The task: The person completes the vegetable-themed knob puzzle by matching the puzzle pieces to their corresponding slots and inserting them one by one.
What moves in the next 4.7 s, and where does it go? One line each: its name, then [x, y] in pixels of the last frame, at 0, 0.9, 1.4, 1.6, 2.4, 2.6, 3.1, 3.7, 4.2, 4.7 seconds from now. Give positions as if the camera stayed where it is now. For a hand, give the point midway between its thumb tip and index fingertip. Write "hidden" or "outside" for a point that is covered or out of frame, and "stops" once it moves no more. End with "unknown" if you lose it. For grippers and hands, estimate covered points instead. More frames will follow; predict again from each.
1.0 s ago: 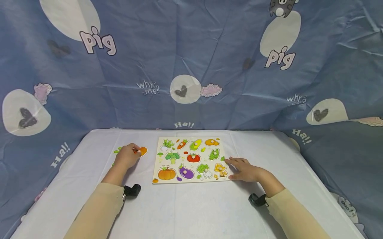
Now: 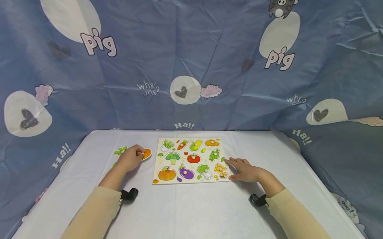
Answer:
orange pumpkin puzzle piece: [145, 154] [161, 166] [167, 174] stops
left hand: [140, 154] [156, 166] [161, 173] [163, 174] [164, 173] [162, 171] [143, 164] [122, 163] [120, 164] [118, 164]

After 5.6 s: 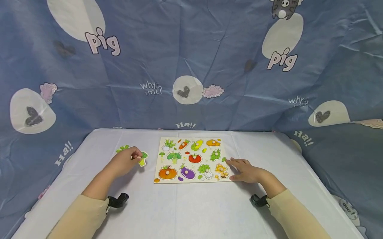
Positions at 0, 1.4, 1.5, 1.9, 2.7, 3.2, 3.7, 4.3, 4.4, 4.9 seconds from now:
green broccoli puzzle piece: [141, 158] [174, 157] stops
left hand: [138, 159] [170, 156] [171, 157] [172, 156] [166, 156] [150, 151] [132, 148] [123, 149] stops

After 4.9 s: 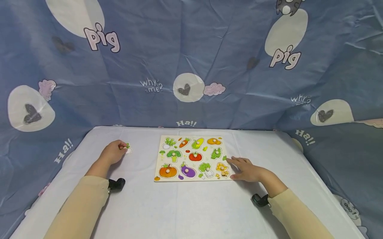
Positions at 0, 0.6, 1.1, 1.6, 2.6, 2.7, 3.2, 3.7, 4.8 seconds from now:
white radish puzzle piece with green leaves: [126, 148] [128, 149] [137, 145] [151, 144] [168, 143] stops
left hand: [122, 148] [124, 148] [134, 145] [148, 144] [164, 144] stops

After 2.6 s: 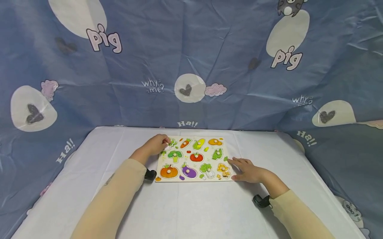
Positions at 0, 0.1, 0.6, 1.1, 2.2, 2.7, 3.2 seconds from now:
left hand: [165, 144] [165, 144] [166, 144] [167, 143] [166, 144] [162, 146] [155, 152]

